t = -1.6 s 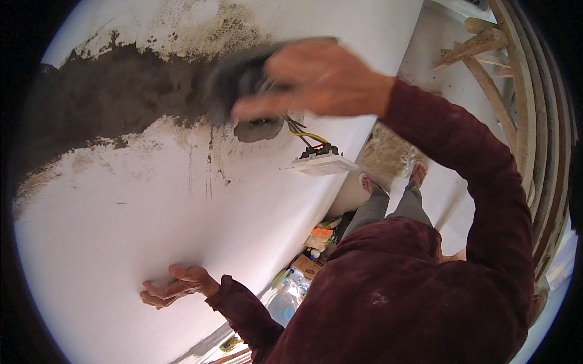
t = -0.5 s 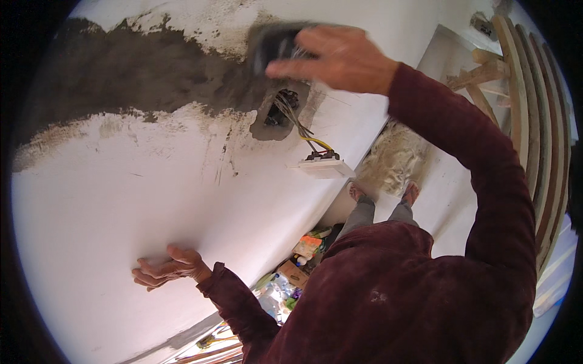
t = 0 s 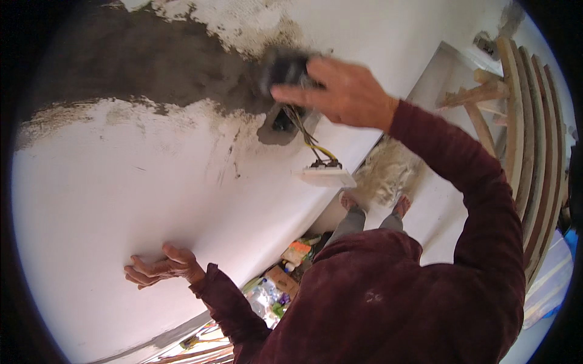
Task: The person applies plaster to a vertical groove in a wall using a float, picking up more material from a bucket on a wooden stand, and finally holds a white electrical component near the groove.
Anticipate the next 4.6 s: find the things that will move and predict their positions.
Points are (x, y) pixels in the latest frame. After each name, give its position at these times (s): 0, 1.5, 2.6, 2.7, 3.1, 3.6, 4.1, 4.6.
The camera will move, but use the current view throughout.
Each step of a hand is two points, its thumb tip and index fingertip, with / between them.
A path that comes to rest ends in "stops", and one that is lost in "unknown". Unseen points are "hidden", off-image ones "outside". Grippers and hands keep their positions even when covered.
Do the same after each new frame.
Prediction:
black plastering float: (290, 75) (121, 13) hidden hidden hidden (257, 69) (218, 3) hidden
left hand: (161, 243)/(130, 255) (169, 238)/(138, 244) (175, 233)/(143, 238) (165, 241)/(136, 247) unknown
right hand: (314, 93)/(275, 98) (155, 9)/(87, 32) unknown

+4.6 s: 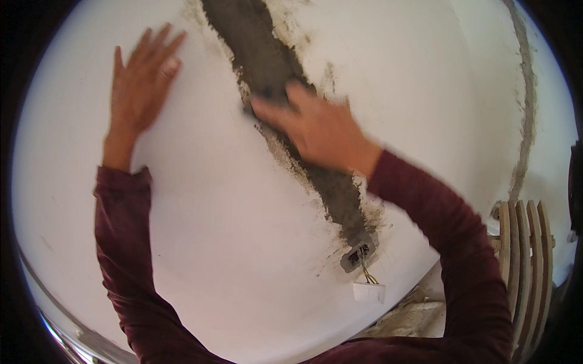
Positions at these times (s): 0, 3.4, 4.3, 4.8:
black plastering float: (278, 111) (311, 166) (361, 223) (345, 218)
right hand: (294, 122)/(259, 104) (334, 188)/(311, 182) (370, 238)/(352, 229) (362, 223)/(337, 231)

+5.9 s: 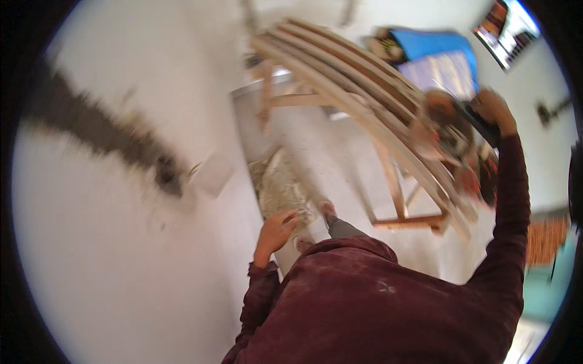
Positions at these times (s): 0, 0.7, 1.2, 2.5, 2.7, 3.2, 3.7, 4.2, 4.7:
white wired switch plate: (212, 175) (212, 175) (212, 175) (212, 173) (211, 168) (202, 168) (200, 166) (196, 166) (193, 169)
left hand: (292, 221)/(291, 213) (224, 216)/(221, 213) (302, 268)/(300, 270) (221, 199)/(213, 201) (223, 193)/(216, 196) (219, 188)/(211, 191) (207, 189)/(197, 191) (197, 191)/(190, 191) (191, 190)/(180, 192)
right hand: (470, 106)/(473, 104) (244, 145)/(234, 132) (334, 188)/(334, 191) (236, 161)/(231, 160) (230, 155)/(228, 154) (213, 150)/(212, 147) (204, 148)/(203, 144) (194, 148)/(192, 147) (186, 151)/(186, 151)

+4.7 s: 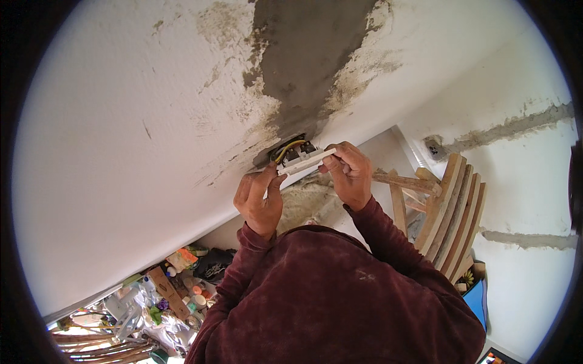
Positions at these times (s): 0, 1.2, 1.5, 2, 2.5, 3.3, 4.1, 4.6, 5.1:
white wired switch plate: (306, 162) (306, 157) (303, 160) (300, 158) (301, 152) (304, 149) stops
left hand: (279, 174)/(271, 168) (281, 177)/(274, 163) (285, 178)/(273, 164) (280, 177)/(271, 168) (274, 171)/(267, 165) (237, 249)/(243, 244) (232, 239)/(237, 238) (258, 274)/(264, 267) (256, 230)/(259, 225)
right hand: (326, 158)/(326, 156) (326, 156)/(327, 157) (328, 159)/(328, 157) (328, 159)/(329, 160) (319, 150)/(328, 155) (304, 224)/(311, 219) (264, 302)/(264, 298) (257, 309)/(260, 302) outside

